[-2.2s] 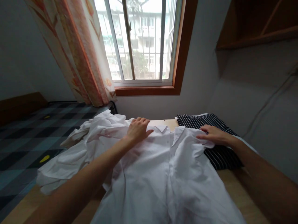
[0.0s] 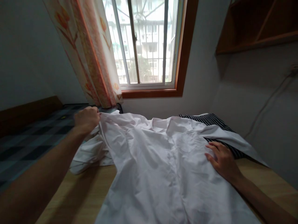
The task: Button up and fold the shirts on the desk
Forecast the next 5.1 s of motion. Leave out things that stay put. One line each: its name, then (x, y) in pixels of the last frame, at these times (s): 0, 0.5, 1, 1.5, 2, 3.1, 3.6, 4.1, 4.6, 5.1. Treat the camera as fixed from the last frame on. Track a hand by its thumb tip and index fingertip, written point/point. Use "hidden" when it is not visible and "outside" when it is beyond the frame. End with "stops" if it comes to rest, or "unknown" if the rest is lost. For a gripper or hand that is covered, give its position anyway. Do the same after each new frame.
white long-sleeved button-up shirt: (169, 165) (169, 166) (171, 165) (169, 165) (169, 166) (168, 157) (168, 156) stops
left hand: (103, 114)/(99, 115) (111, 149)/(104, 157) (95, 117)/(85, 107) outside/(158, 190) (145, 221)/(160, 195) (158, 118)/(155, 118) (148, 120)/(149, 120) (156, 124)/(159, 124) (156, 124)/(155, 126) (154, 121)/(154, 121)
right hand: (206, 153)/(205, 147) (198, 164)/(195, 157) (196, 172)/(192, 163) outside/(178, 186) (188, 205)/(178, 196) (176, 115)/(178, 115) unknown

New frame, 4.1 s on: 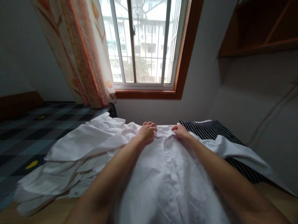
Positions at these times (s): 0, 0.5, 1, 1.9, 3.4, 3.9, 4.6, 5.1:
white long-sleeved button-up shirt: (167, 174) (166, 172) (166, 171) (170, 181) (170, 176) stops
left hand: (153, 132)/(157, 132) (154, 132)/(152, 134) (151, 128)/(152, 128) (168, 163)/(167, 152) (174, 129)/(176, 120) (180, 131)/(178, 131) (185, 126)/(178, 130) (172, 132)/(169, 132)
right hand: (174, 131)/(171, 129) (174, 130)/(172, 131) (172, 126)/(170, 125) (184, 138)/(183, 138) (188, 134)/(185, 134) (180, 132)/(181, 134) (185, 125)/(182, 129) (183, 132)/(182, 125)

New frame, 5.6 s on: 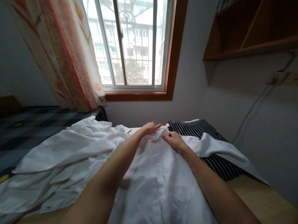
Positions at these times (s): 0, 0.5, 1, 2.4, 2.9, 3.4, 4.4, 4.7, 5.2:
white long-sleeved button-up shirt: (159, 177) (160, 179) (160, 184) (159, 184) (160, 184) stops
left hand: (162, 126)/(156, 132) (153, 141)/(150, 133) (149, 152)/(147, 153) (146, 140)/(148, 140) (152, 141)/(152, 141) (153, 137)/(154, 139) stops
right hand: (163, 136)/(164, 137) (166, 133)/(168, 129) (160, 145)/(161, 140) (158, 142)/(156, 141) (158, 139)/(157, 139) stops

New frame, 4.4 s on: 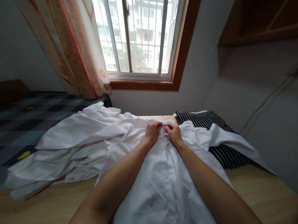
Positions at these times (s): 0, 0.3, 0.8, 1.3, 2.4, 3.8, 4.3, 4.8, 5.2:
white long-sleeved button-up shirt: (167, 167) (168, 167) (168, 166) (168, 166) (168, 181) (166, 180) (167, 176) stops
left hand: (161, 125)/(163, 127) (162, 126)/(164, 126) (161, 126)/(163, 125) (157, 126)/(156, 127) (163, 157)/(161, 141) (160, 141)/(161, 140) (161, 138)/(160, 139) (160, 137)/(162, 139) (161, 138)/(163, 140)
right hand: (165, 126)/(163, 126) (165, 127)/(164, 127) (164, 126)/(164, 127) (169, 129)/(169, 125) (164, 134)/(165, 127) (166, 139)/(165, 139) (165, 137)/(163, 136) stops

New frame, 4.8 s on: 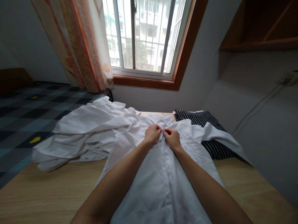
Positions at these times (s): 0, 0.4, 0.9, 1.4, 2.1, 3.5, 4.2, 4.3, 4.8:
white long-sleeved button-up shirt: (164, 163) (165, 164) (165, 164) (165, 164) (165, 166) (170, 173) (167, 167) stops
left hand: (160, 130)/(161, 132) (161, 131)/(162, 133) (161, 130)/(163, 133) (160, 129)/(161, 130) (161, 140)/(160, 131) (158, 165)/(156, 166) (161, 147)/(161, 148) (161, 146)/(161, 148) (161, 144)/(161, 147)
right hand: (164, 132)/(162, 131) (165, 131)/(162, 131) (164, 131)/(163, 132) (163, 130)/(163, 132) (166, 131)/(167, 125) (182, 179)/(176, 181) (165, 148)/(167, 148) (166, 148)/(168, 147) (167, 145)/(166, 146)

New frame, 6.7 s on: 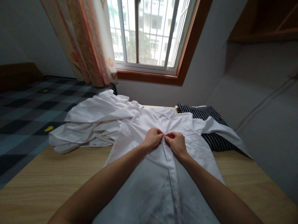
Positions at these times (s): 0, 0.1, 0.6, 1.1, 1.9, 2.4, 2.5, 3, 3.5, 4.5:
white long-sleeved button-up shirt: (168, 154) (168, 154) (168, 154) (166, 155) (163, 141) (166, 143) (167, 142) (168, 149) (166, 154) (167, 153)
left hand: (163, 136)/(164, 140) (162, 135)/(164, 139) (163, 133)/(163, 135) (160, 137)/(158, 129) (117, 92)/(116, 94) (151, 129)/(150, 126) (159, 162)/(162, 149) (161, 180)/(159, 184) (160, 209)/(156, 216) (164, 151)/(168, 146)
right hand: (165, 136)/(164, 137) (165, 136)/(165, 137) (166, 134)/(167, 135) (190, 128)/(193, 121) (204, 106)/(205, 107) (178, 133)/(176, 128) (173, 160)/(167, 148) (176, 163)/(175, 162) (166, 152)/(168, 152) (173, 151)/(172, 155)

